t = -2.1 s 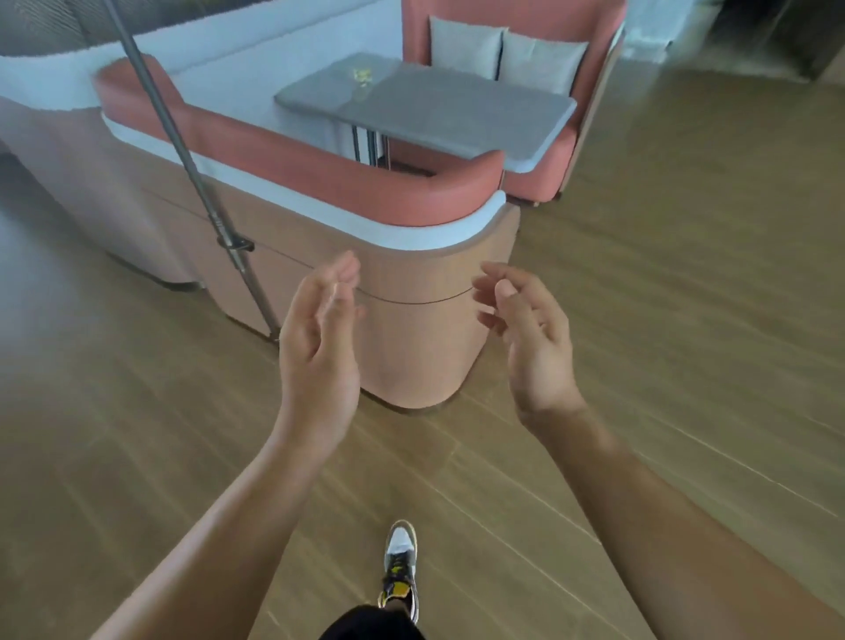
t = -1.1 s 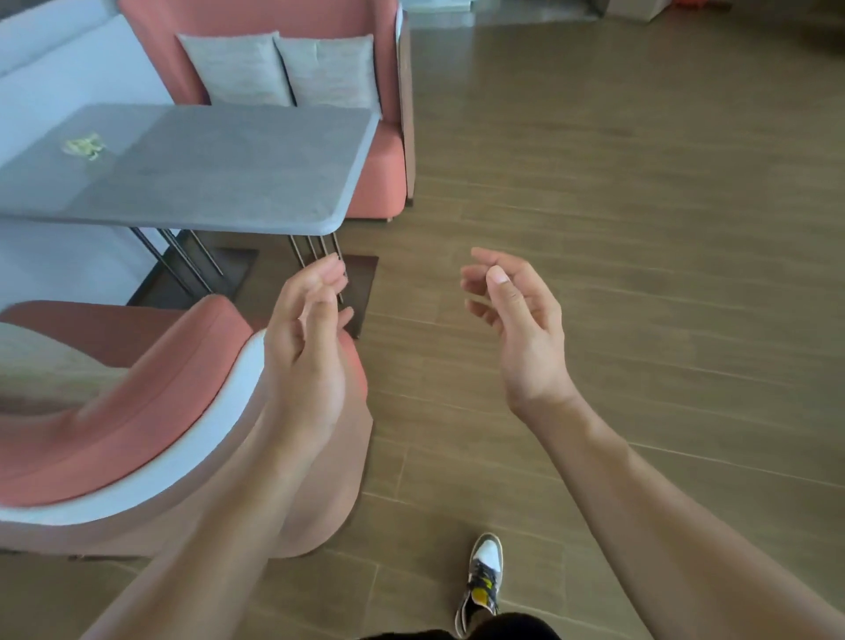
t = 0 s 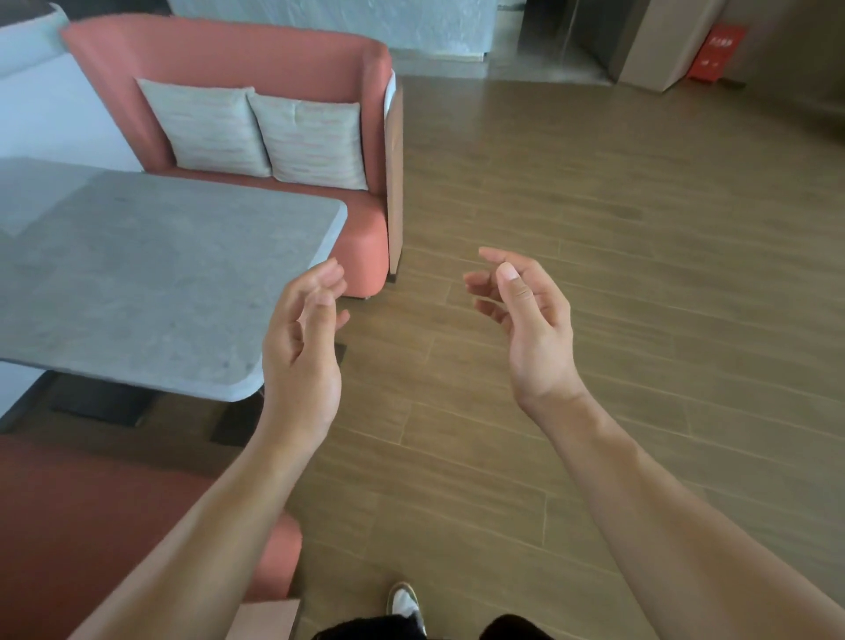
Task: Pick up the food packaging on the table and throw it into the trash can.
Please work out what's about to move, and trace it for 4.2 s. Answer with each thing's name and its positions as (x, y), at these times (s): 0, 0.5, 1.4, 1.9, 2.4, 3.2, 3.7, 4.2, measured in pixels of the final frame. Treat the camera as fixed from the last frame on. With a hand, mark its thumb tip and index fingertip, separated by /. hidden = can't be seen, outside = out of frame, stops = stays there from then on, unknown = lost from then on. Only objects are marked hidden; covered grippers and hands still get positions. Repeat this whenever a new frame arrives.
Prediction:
left hand: (318, 288)/(335, 263) (289, 189)/(297, 173) (152, 128)/(138, 118) (51, 106)/(38, 97) outside outside outside outside
right hand: (504, 266)/(479, 256) (418, 153)/(400, 153) (239, 77)/(225, 80) (127, 65)/(115, 71) (67, 78)/(56, 81) outside outside outside

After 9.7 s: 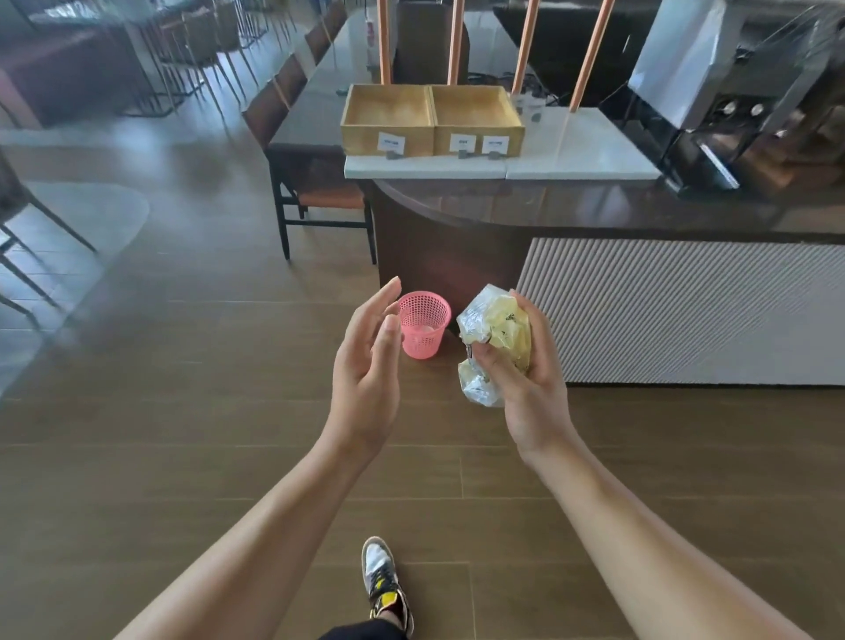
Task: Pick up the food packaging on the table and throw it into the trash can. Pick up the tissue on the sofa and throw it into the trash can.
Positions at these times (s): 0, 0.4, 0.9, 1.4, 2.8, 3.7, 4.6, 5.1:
crumpled yellow and clear food wrapper: (494, 339) (438, 248) (440, 240) (441, 269) (418, 285) (418, 285) hidden hidden
left hand: (389, 313)/(395, 281) (373, 219)/(382, 207) (409, 222)/(414, 211) (411, 251)/(413, 243) (396, 271)/(397, 268) (385, 242)/(384, 240) (258, 200)/(250, 194) (58, 237)/(42, 222)
right hand: (474, 343)/(508, 294) (425, 257)/(452, 232) (430, 247)/(445, 232) (434, 271)/(442, 270) (430, 276)/(429, 278) (419, 244)/(417, 242) (322, 186)/(311, 184) (168, 180)/(156, 184)

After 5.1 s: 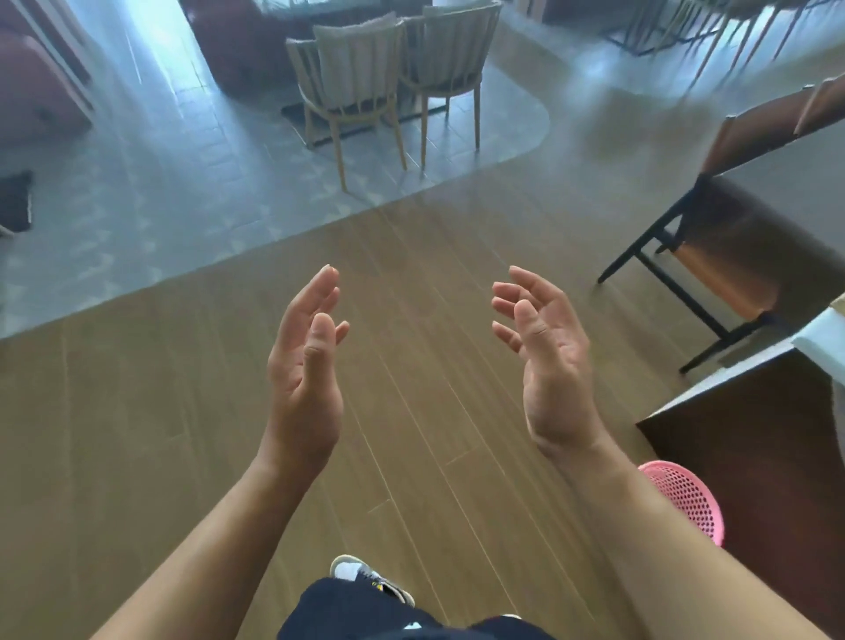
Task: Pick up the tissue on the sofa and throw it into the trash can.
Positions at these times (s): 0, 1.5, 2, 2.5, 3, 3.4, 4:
left hand: (316, 311)/(329, 268) outside outside outside outside outside outside
right hand: (520, 299)/(507, 272) outside outside outside outside outside outside

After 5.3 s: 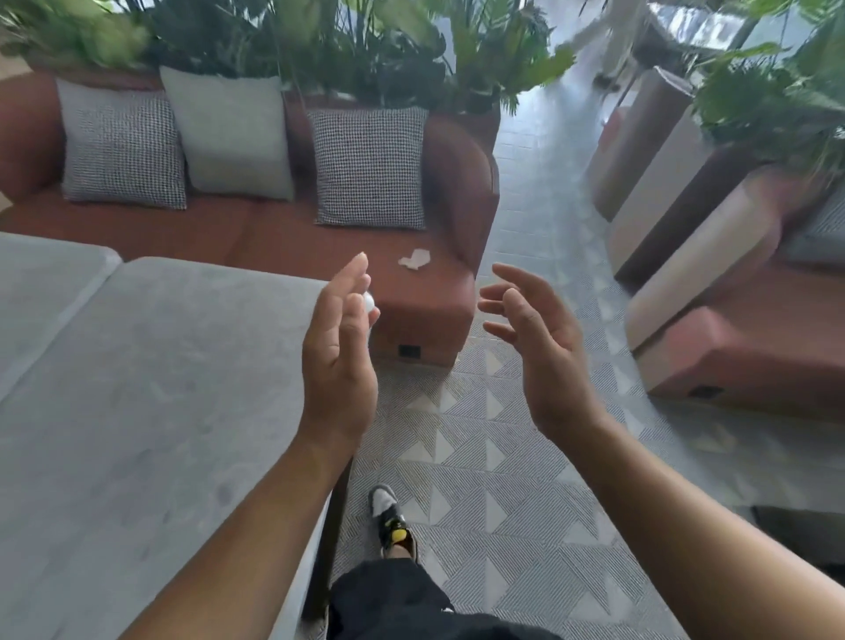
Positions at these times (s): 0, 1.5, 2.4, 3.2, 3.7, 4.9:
crumpled white tissue: (416, 260) (416, 260) (407, 269) (353, 181) (322, 217) hidden
left hand: (351, 296)/(363, 258) (405, 178)/(400, 176) (401, 220)/(394, 220) (338, 171)/(328, 163) (332, 243)/(305, 234) unknown
right hand: (507, 294)/(492, 272) (428, 187)/(426, 181) (419, 269)/(411, 264) (357, 182)/(356, 182) (326, 226)/(314, 216) unknown

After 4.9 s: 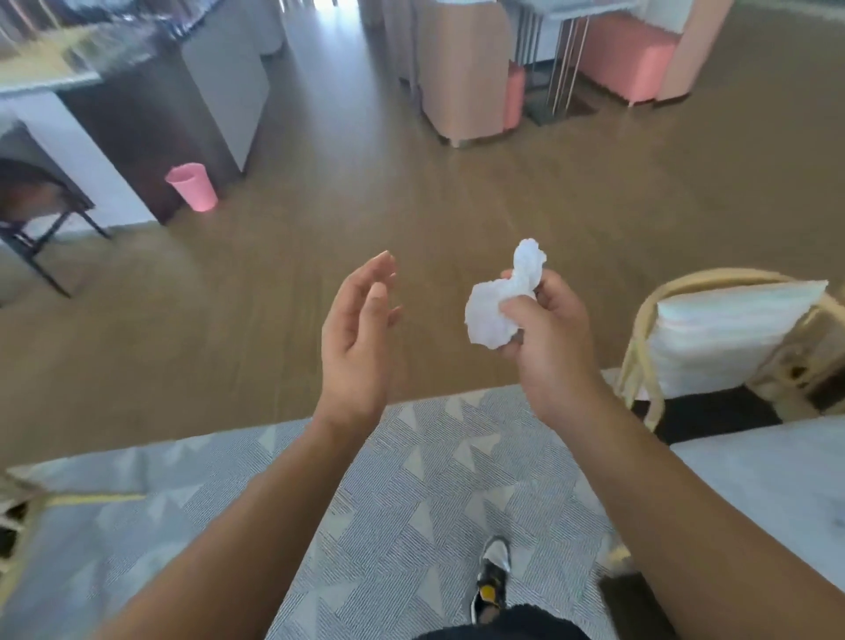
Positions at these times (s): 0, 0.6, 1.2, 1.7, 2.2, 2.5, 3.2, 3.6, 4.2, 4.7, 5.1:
crumpled white tissue: (503, 298) (387, 176) (265, 116) (229, 96) (180, 64) (147, 63) (125, 52) (127, 40) (124, 43) (115, 44) (130, 67)
left hand: (375, 285)/(392, 258) (280, 168)/(287, 152) (172, 105)/(182, 98) (153, 81)/(160, 77) (125, 60)/(127, 57) (100, 61)/(104, 59) (91, 49)/(96, 48) (106, 34)/(107, 32) (126, 37)/(117, 33) (117, 46)/(112, 38) (127, 62)/(126, 59)
right hand: (506, 311)/(496, 283) (386, 179)/(376, 159) (258, 112)/(252, 102) (222, 88)/(223, 91) (175, 57)/(173, 57) (139, 55)/(144, 60) (118, 45)/(120, 47) (123, 33)/(121, 34) (117, 34)/(119, 38) (107, 32)/(107, 37) (142, 54)/(140, 56)

